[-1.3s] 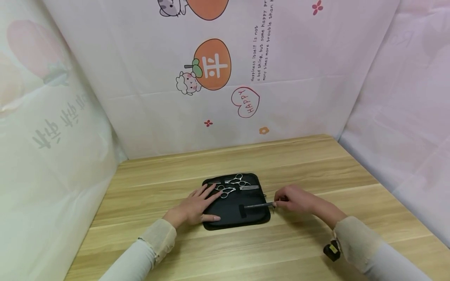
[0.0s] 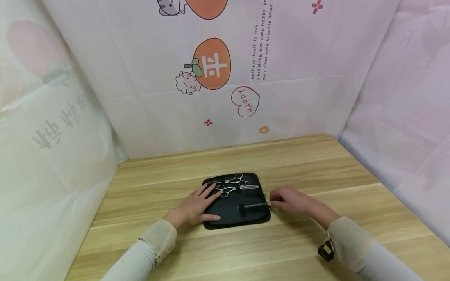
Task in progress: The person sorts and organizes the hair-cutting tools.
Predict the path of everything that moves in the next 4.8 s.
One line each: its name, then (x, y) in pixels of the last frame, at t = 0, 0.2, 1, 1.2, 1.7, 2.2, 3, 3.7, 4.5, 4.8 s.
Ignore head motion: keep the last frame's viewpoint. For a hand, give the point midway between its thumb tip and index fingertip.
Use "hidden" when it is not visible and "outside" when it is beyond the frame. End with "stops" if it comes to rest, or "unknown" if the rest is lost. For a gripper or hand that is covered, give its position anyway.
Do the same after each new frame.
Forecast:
black tail comb: (262, 205) (261, 205) (256, 206) (255, 206) (252, 207) (250, 206) (248, 207) (246, 208) (242, 208) (241, 209)
right hand: (275, 205) (274, 205) (270, 205) (269, 204) (265, 203) (264, 204) (264, 205) (261, 206) (257, 207) (255, 207)

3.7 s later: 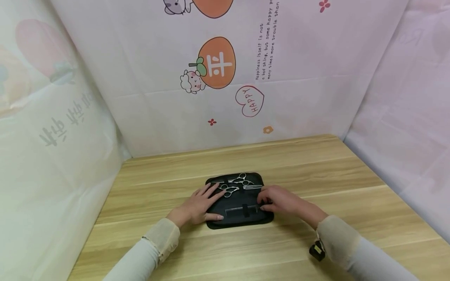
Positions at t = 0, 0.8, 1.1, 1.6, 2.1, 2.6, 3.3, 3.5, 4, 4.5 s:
black tail comb: (250, 208) (246, 208) (244, 209) (244, 209) (242, 209) (240, 209) (239, 209) stops
right hand: (264, 207) (260, 207) (259, 208) (258, 208) (256, 208) (254, 208) (259, 207) (259, 207) (257, 207) (253, 209)

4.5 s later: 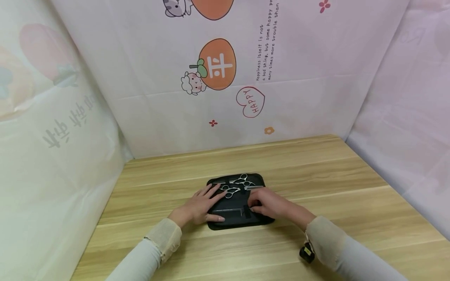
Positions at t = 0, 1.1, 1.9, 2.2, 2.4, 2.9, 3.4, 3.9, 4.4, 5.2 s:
right hand: (254, 210) (257, 209) (261, 209) (267, 210) (267, 210) (269, 208) (265, 192) (262, 175) (261, 177) (261, 173)

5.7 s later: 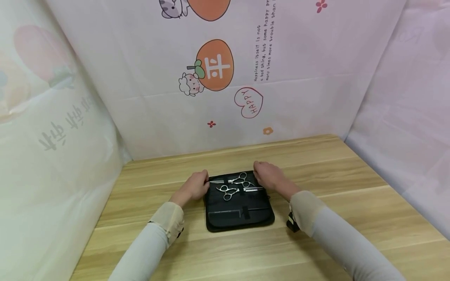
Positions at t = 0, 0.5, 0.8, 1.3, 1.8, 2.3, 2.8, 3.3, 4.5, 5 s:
left hand: (213, 182) (213, 182) (212, 182) (214, 179) (216, 180) (218, 183) (218, 186) (218, 188) (218, 192) (218, 196)
right hand: (259, 173) (260, 172) (260, 172) (261, 172) (262, 174) (263, 179) (265, 182) (267, 185) (268, 183) (270, 187)

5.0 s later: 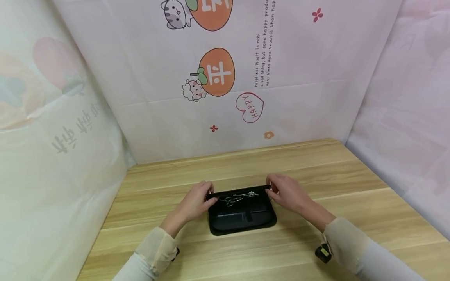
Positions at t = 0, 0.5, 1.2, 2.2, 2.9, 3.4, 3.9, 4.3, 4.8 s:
left hand: (220, 197) (220, 201) (221, 206) (222, 216) (225, 224) stops
right hand: (271, 189) (273, 194) (274, 199) (279, 205) (277, 204) (277, 202) (277, 202) (277, 200) (276, 197)

